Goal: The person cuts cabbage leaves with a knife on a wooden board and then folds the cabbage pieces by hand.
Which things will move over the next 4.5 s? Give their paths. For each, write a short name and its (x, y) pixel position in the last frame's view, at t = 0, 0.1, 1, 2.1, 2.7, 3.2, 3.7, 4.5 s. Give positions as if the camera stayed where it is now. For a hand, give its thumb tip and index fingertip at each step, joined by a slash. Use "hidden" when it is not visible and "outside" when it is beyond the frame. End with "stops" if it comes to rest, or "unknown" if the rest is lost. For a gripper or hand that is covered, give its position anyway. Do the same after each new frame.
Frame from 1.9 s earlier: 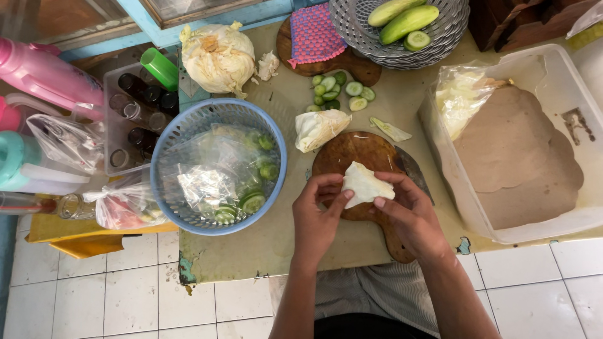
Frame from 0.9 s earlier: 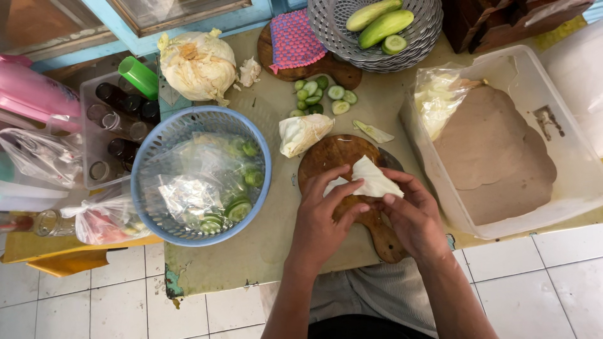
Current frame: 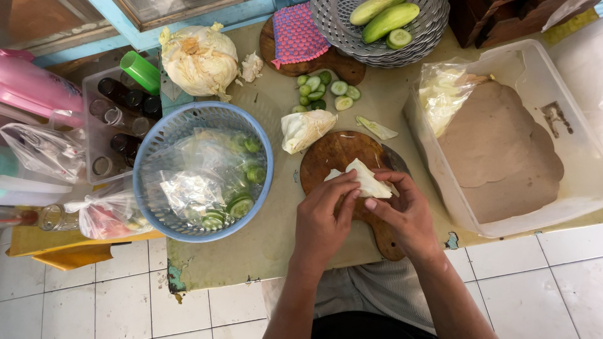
small cabbage wedge: (367, 181) (367, 181) (359, 185) (368, 193) (370, 101) (375, 108) stops
crinkled cabbage leaf pieces: hidden hidden (339, 183) (321, 180) (313, 185) (313, 185) (317, 185) (310, 189)
kitchen knife with black handle: (397, 164) (397, 164) (397, 164) (397, 164) (397, 164) (381, 180) (370, 192) (344, 192)
left hand: (356, 191)/(354, 184) (356, 192)/(354, 185) (339, 191)/(332, 167) (311, 186)/(307, 165) (305, 189)/(299, 174) (302, 182)/(300, 178) (321, 189)/(299, 165) (305, 186)/(295, 187)
right hand: (370, 200)/(376, 177) (372, 197)/(376, 176) (362, 204)/(365, 181) (384, 197)/(376, 166) (369, 117)/(379, 80) (364, 165)/(372, 139) (389, 226)/(402, 197) (362, 212)/(372, 195)

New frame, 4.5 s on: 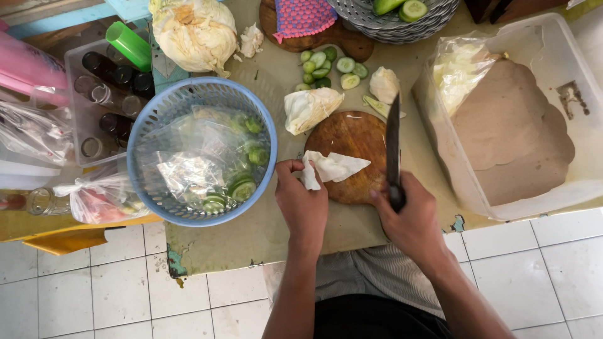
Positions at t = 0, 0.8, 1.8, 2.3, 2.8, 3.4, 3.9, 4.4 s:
flat triangular cabbage leaf: (351, 166) (367, 127) stops
crinkled cabbage leaf pieces: (318, 169) (330, 165) (337, 170) (340, 166) (337, 166) (335, 169) stops
kitchen knife with black handle: (393, 162) (381, 116) (352, 165) (354, 176) (350, 173) (370, 186) (392, 147) (376, 131)
left hand: (313, 165)/(302, 167) (323, 163)/(310, 152) (335, 170)/(316, 168) (337, 169)/(318, 168) (341, 172)/(319, 167) (337, 171)/(319, 169) (339, 172)/(321, 171) (336, 172)/(319, 174)
right hand: (374, 192)/(383, 173) (376, 138)/(387, 132) (357, 190)/(365, 180) (371, 223)/(361, 173) (374, 221)/(360, 172) (385, 230)/(378, 185) (374, 179)/(391, 163) (367, 163)/(381, 153)

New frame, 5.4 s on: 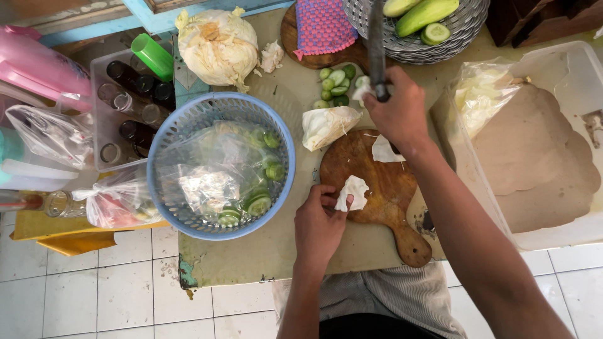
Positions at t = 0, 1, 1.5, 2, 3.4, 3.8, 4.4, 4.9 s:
crinkled cabbage leaf pieces: (352, 193) (348, 187) (347, 188) (342, 191) (361, 174) (362, 175) (365, 175) (360, 178)
kitchen knife with black handle: (377, 62) (381, 99) (381, 90) (377, 63) (371, 183) (368, 185) (366, 183) (373, 197)
left hand: (352, 197)/(334, 191) (347, 193)/(333, 189) (347, 193)/(332, 190) (341, 195)/(328, 191) (357, 178)/(348, 180) (357, 180)/(350, 184) (359, 182)/(350, 188) (352, 179)/(343, 181)
right hand: (366, 95)/(381, 83) (390, 126)/(395, 109) (388, 119)/(396, 107) (363, 94)/(383, 85) (381, 216)/(384, 182) (383, 223)/(375, 183) (389, 229)/(378, 188) (392, 253)/(382, 206)

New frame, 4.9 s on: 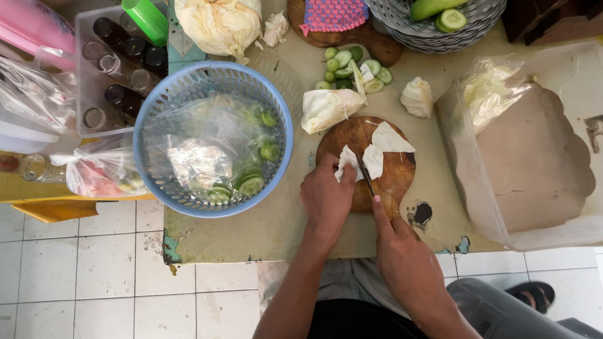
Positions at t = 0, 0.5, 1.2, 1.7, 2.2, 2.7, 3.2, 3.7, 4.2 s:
crinkled cabbage leaf pieces: (357, 163) (343, 173) (351, 168) (354, 167) (357, 165) (354, 165) (357, 165) (355, 166) (376, 169)
kitchen knife with black handle: (368, 184) (368, 174) (360, 178) (357, 183) (347, 173) (358, 192) (348, 159) (432, 176) (446, 181)
left hand: (348, 164)/(340, 165) (333, 171)/(327, 172) (337, 175)/(332, 174) (339, 171)/(335, 174) (340, 172)/(334, 174) (337, 170)/(331, 172) (328, 178)/(321, 177) (334, 171)/(326, 180) (394, 133)/(380, 123)
right hand: (382, 241)/(377, 193) (376, 212)/(375, 175) (371, 218)/(366, 180) (370, 226)/(363, 188) (364, 210)/(355, 169) (375, 243)/(369, 203) (362, 198)/(356, 163) (425, 209)/(436, 178) (430, 214)/(445, 181)

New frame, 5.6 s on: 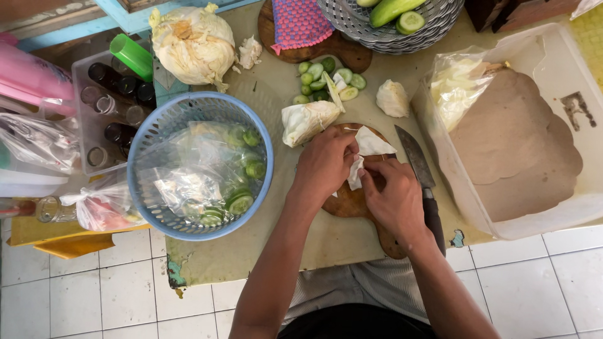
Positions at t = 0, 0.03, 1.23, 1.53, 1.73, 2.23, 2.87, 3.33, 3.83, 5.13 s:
crinkled cabbage leaf pieces: (355, 172) (355, 172) (356, 181) (355, 175) (356, 172) (348, 164) (345, 164) (335, 164) (338, 168) (341, 166)
small clear plastic bag with cucumber slices: hidden hidden hidden hidden hidden hidden (166, 142) (191, 157) (301, 190) (285, 193)
left hand: (355, 157)/(351, 153) (355, 157)/(351, 153) (356, 183)/(350, 168) (361, 181)/(354, 162) (360, 174)/(349, 159) (258, 174)/(250, 172) (152, 121)/(146, 120) (181, 116)/(170, 128) (311, 178)/(309, 184) (277, 186)/(273, 190)
right hand: (363, 174)/(366, 166) (363, 173)/(366, 167) (373, 165)/(370, 177) (362, 182)/(367, 170) (362, 182)/(367, 168) (356, 176)/(366, 161) (343, 178)/(355, 159) (335, 177)/(340, 164) (310, 203)/(309, 192) (350, 165)/(364, 157)

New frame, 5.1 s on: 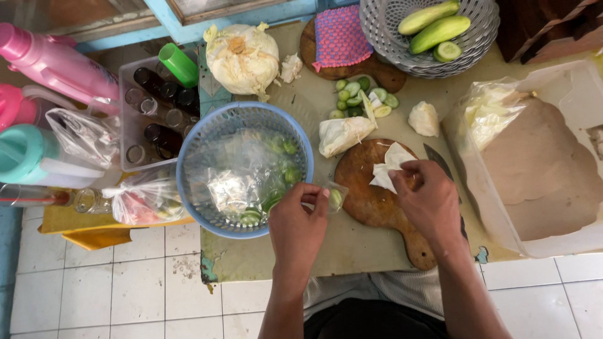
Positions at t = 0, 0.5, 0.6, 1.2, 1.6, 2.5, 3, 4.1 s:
crinkled cabbage leaf pieces: (384, 176) (386, 176) (385, 176) (370, 184) (367, 198) (368, 189) (369, 185) (363, 170)
small clear plastic bag with cucumber slices: (332, 198) (340, 195) (339, 194) (349, 198) (347, 193) (354, 188) (357, 188) (352, 178)
left hand: (325, 191)/(320, 195) (337, 189)/(331, 191) (339, 188)/(333, 190) (348, 183)/(348, 182) (353, 178)/(349, 186) (350, 174)/(348, 176) (350, 175)/(350, 176) (350, 168)/(348, 169)
right hand: (393, 176)/(406, 169) (382, 182)/(400, 174) (382, 187)/(400, 179) (371, 193)/(377, 187) (366, 211)/(379, 198) (370, 203)/(370, 178) (363, 190)/(363, 172) (367, 184)/(371, 169)

